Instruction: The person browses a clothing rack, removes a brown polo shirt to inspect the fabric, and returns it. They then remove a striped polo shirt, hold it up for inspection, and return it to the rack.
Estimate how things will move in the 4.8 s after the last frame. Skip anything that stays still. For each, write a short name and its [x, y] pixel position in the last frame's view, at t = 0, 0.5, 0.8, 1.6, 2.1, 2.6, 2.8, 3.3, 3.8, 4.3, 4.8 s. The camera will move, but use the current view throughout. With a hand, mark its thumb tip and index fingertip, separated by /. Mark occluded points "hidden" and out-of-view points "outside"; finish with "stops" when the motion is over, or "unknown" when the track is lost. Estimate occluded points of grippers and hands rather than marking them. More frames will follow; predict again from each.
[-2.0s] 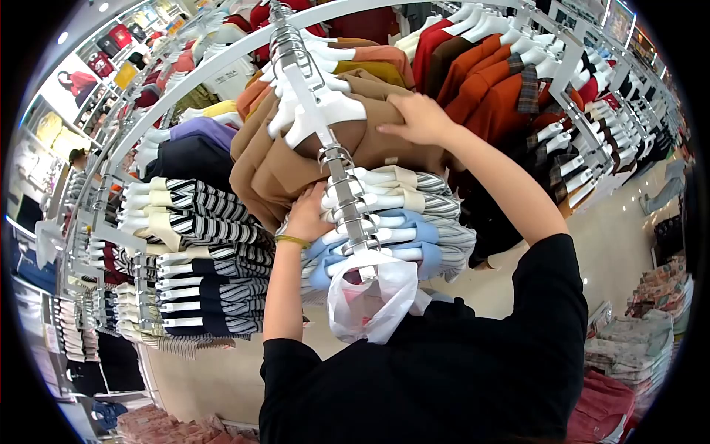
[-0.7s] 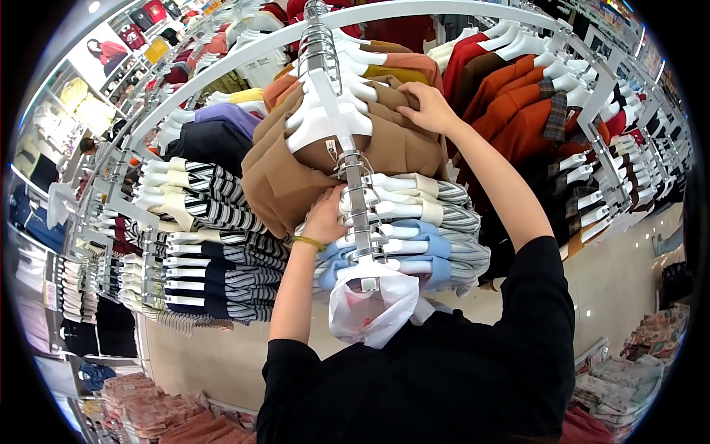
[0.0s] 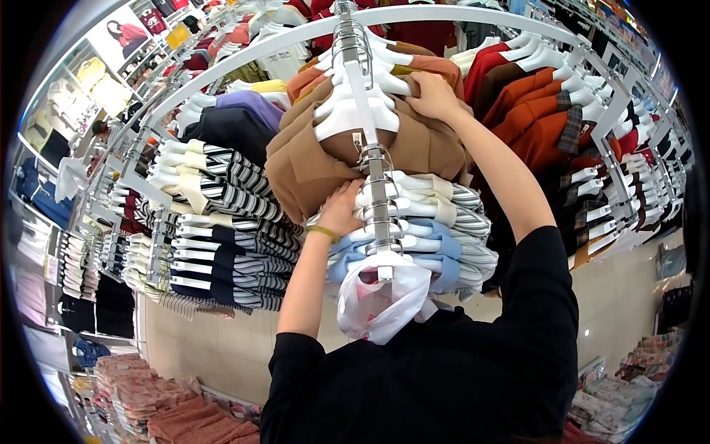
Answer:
brown polo shirt on white hanger: [419, 89] [432, 75] [424, 90] [435, 94] [435, 94] [435, 94] [435, 94] [435, 94] [435, 94] [414, 93] [392, 112]
brown polo shirt on white hanger: [338, 159] [338, 159] [338, 159] [328, 165] [380, 151] [376, 165] [375, 167] [381, 160] [392, 167] [387, 165] [374, 178]
brown polo shirt on white hanger: [416, 120] [416, 120] [416, 120] [416, 120] [456, 108] [461, 112] [466, 110] [502, 110] [451, 134] [448, 128] [429, 141]
brown polo shirt on white hanger: [410, 107] [410, 107] [410, 107] [410, 107] [410, 107] [410, 107] [410, 107] [408, 99] [423, 95] [429, 103] [404, 134]
left hand: [363, 222]/[363, 183] [363, 222]/[363, 182] [363, 222]/[364, 183] [362, 222]/[364, 184] [329, 163]/[316, 142] [323, 125]/[318, 106] [323, 122]/[321, 101] [331, 129]/[324, 101] [356, 116]/[354, 101] [349, 121]/[338, 94] [321, 117]/[310, 92]
right hand: [409, 98]/[412, 86] [412, 85]/[418, 67] [404, 100]/[410, 89] [404, 141]/[397, 120] [409, 139]/[418, 111] [404, 153]/[415, 108] [403, 149]/[414, 107] [441, 106]/[441, 101] [425, 130]/[434, 79] [456, 88]/[457, 86] [425, 112]/[430, 93]

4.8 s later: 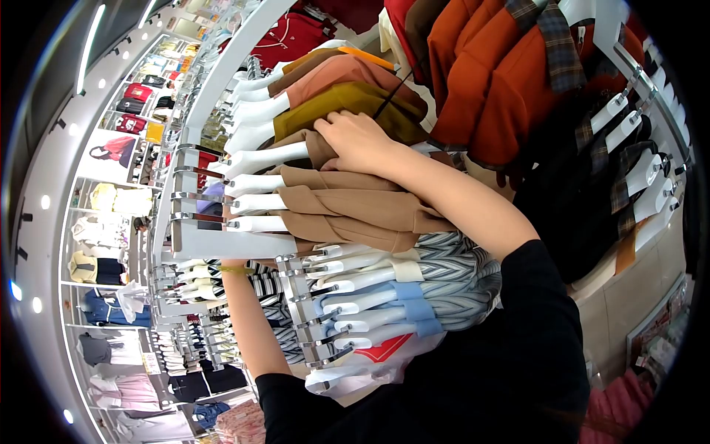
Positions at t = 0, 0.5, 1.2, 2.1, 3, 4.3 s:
brown polo shirt on white hanger: [322, 147] [318, 146] [315, 146] [332, 114] [580, 64] [561, 427]
brown polo shirt on white hanger: [338, 230] [337, 238] [347, 227] [341, 201] [345, 171] [326, 160]
brown polo shirt on white hanger: [338, 204] [332, 199] [321, 184] [248, 276] [248, 276] hidden
brown polo shirt on white hanger: [333, 181] [332, 178] [319, 164] [245, 249] [245, 249] hidden
left hand: [243, 222]/[226, 196] [250, 223]/[229, 196] [261, 224]/[240, 197] [259, 237]/[248, 214] [257, 207]/[244, 203] outside
right hand: [328, 156]/[321, 128] [325, 115]/[318, 100] [319, 130]/[319, 106] [287, 114]/[270, 88] unknown

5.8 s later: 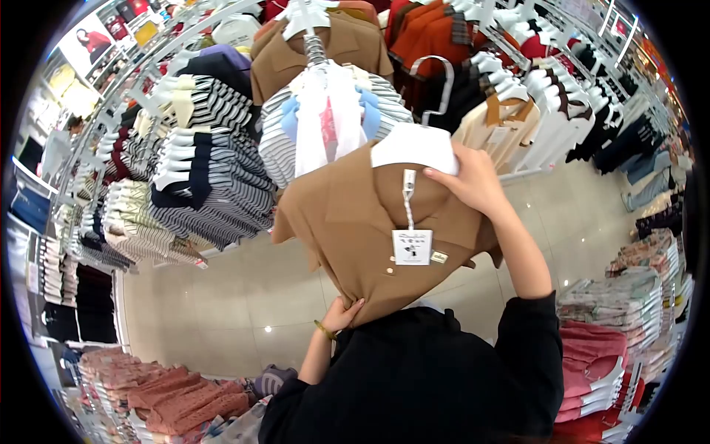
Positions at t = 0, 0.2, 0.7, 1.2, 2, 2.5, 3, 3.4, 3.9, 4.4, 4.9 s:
brown polo shirt on white hanger: [377, 233] [336, 234] [258, 263] [182, 247] [172, 213] [165, 216] [161, 219] [164, 221] [168, 221] [172, 215] [192, 222]
left hand: [363, 301]/[364, 299] [349, 311]/[352, 301] [296, 317]/[295, 310] [149, 316]/[145, 296] [63, 246]/[61, 242] [68, 271]/[76, 278] [62, 282]/[64, 269] [61, 280]/[61, 262] [70, 284]/[69, 267] [90, 266]/[86, 268] [95, 267]/[97, 265]
right hand: [429, 171]/[441, 148] [365, 168]/[377, 145] [251, 196]/[256, 172] [173, 203]/[184, 186] [170, 183]/[176, 167] [167, 192]/[173, 174] [163, 195]/[168, 178] [164, 195]/[172, 182] [167, 195]/[176, 181] [189, 208]/[196, 196] [210, 239]/[225, 219]

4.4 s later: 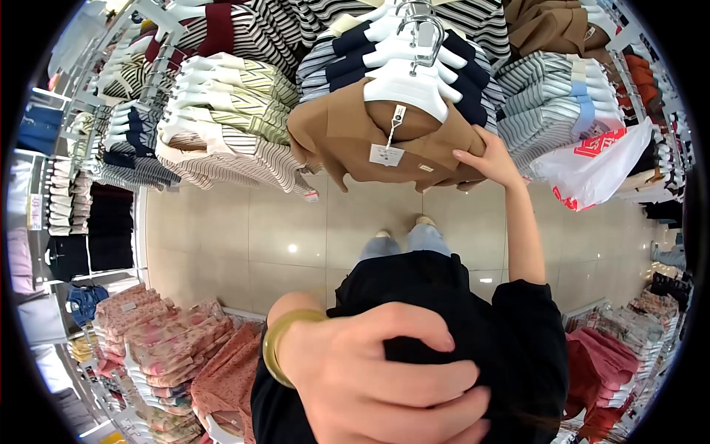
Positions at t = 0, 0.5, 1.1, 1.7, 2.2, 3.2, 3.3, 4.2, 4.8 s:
brown polo shirt on white hanger: [386, 144] [391, 157] [394, 169] [398, 171] [407, 187] [404, 211] [407, 211] [413, 218] [415, 224]
left hand: [472, 423]/[480, 441] [472, 406]/[473, 390] [353, 177]/[337, 164] [360, 196]/[362, 191] [392, 258]/[388, 247] [352, 301]/[354, 304] [347, 303]/[353, 304] [344, 316]/[348, 312] [331, 315]/[336, 310]
right hand: [457, 154]/[463, 135] [447, 201]/[459, 173] [436, 229]/[441, 210] [428, 249]/[434, 231] [446, 280]/[453, 273] [460, 292]/[461, 289] [465, 290]/[464, 288] [473, 291]/[471, 291] [480, 297]/[473, 294]

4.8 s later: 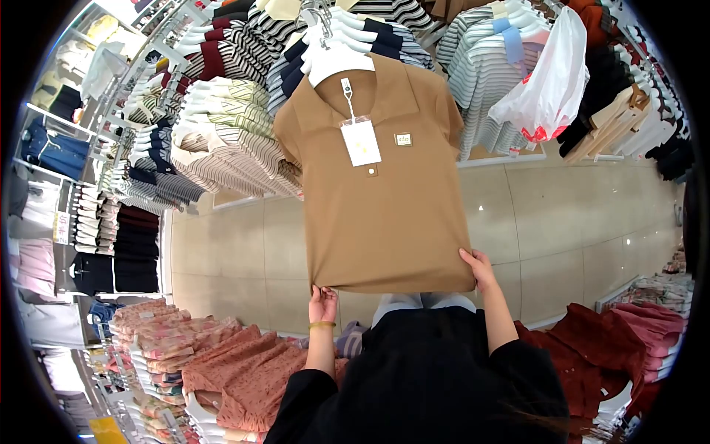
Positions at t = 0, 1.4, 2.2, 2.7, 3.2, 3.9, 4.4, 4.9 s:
brown polo shirt on white hanger: [377, 183] [371, 167] [368, 157] [350, 131] [329, 112] [317, 119] [311, 104] [315, 111]
left hand: [311, 287]/[317, 283] [386, 272]/[390, 261] [387, 266]/[385, 247] [363, 213]/[361, 203] [335, 177]/[333, 159] [287, 159]/[289, 158] [277, 136]/[280, 144] [273, 133]/[278, 147]
right hand: [461, 250]/[457, 253] [409, 282]/[406, 259] [403, 264]/[398, 240] [379, 212]/[370, 190] [341, 170]/[335, 159] [329, 127]/[329, 137] [334, 98]/[335, 107] [320, 156]/[325, 149]

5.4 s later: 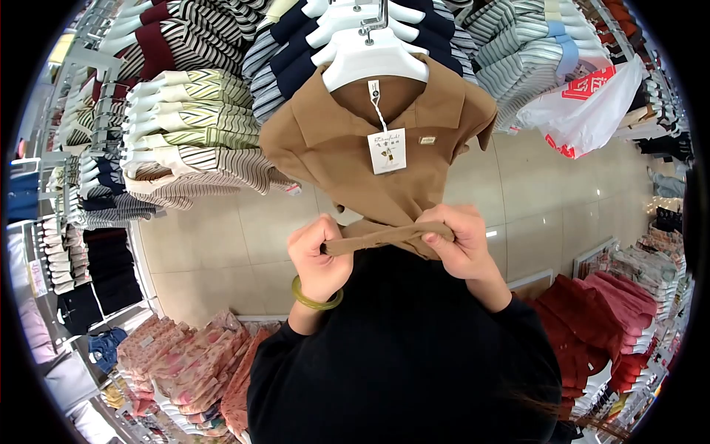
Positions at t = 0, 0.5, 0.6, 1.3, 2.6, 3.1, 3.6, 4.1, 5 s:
brown polo shirt on white hanger: [383, 172] [374, 178] [373, 176] [377, 181] [373, 180] [380, 184] [382, 186] [399, 186] [396, 182]
left hand: [350, 237]/[329, 250] [293, 234]/[292, 251] [282, 234]/[282, 250] [353, 213]/[359, 190] [287, 223]/[283, 201] [249, 234]/[243, 214] [296, 234]/[291, 208] [355, 243]/[342, 204] [342, 220]/[358, 192]
right hand: [418, 234]/[418, 231] [418, 256]/[412, 263] [426, 242]/[411, 239] [341, 302]/[324, 293] [398, 201]/[411, 161] [487, 173]/[515, 142] [471, 198]/[504, 162] unknown

